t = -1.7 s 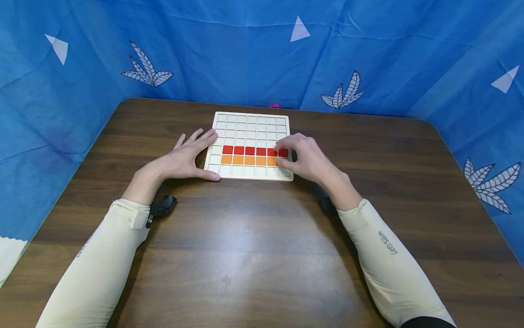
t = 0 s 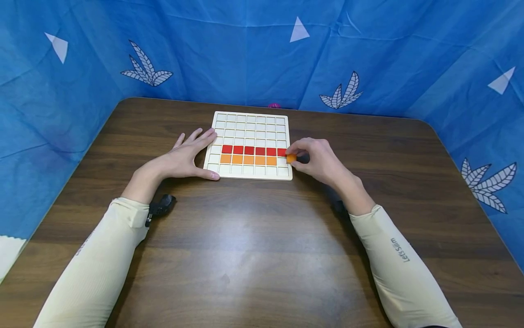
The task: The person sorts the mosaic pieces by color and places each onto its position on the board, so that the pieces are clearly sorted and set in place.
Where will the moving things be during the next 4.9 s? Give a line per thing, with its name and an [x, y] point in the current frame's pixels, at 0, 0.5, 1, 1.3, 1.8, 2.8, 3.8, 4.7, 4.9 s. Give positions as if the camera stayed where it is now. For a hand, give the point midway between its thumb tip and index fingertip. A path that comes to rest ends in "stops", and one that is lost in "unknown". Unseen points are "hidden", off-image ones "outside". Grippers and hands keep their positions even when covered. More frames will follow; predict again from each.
right hand: [289, 160] [283, 162] [280, 164] [279, 166] [274, 166] [256, 164] [233, 164] [231, 157] [235, 155]

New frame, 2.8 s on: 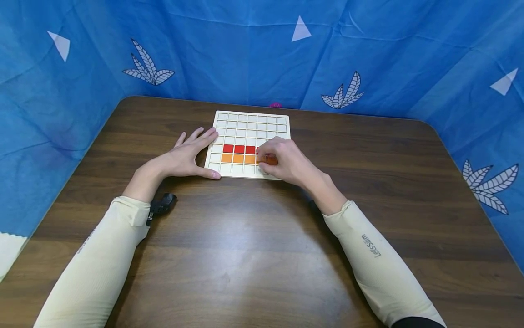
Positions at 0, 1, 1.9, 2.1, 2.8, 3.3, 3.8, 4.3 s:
right hand: [257, 164] [234, 164] [232, 156] [236, 154] [249, 148] [260, 150] stops

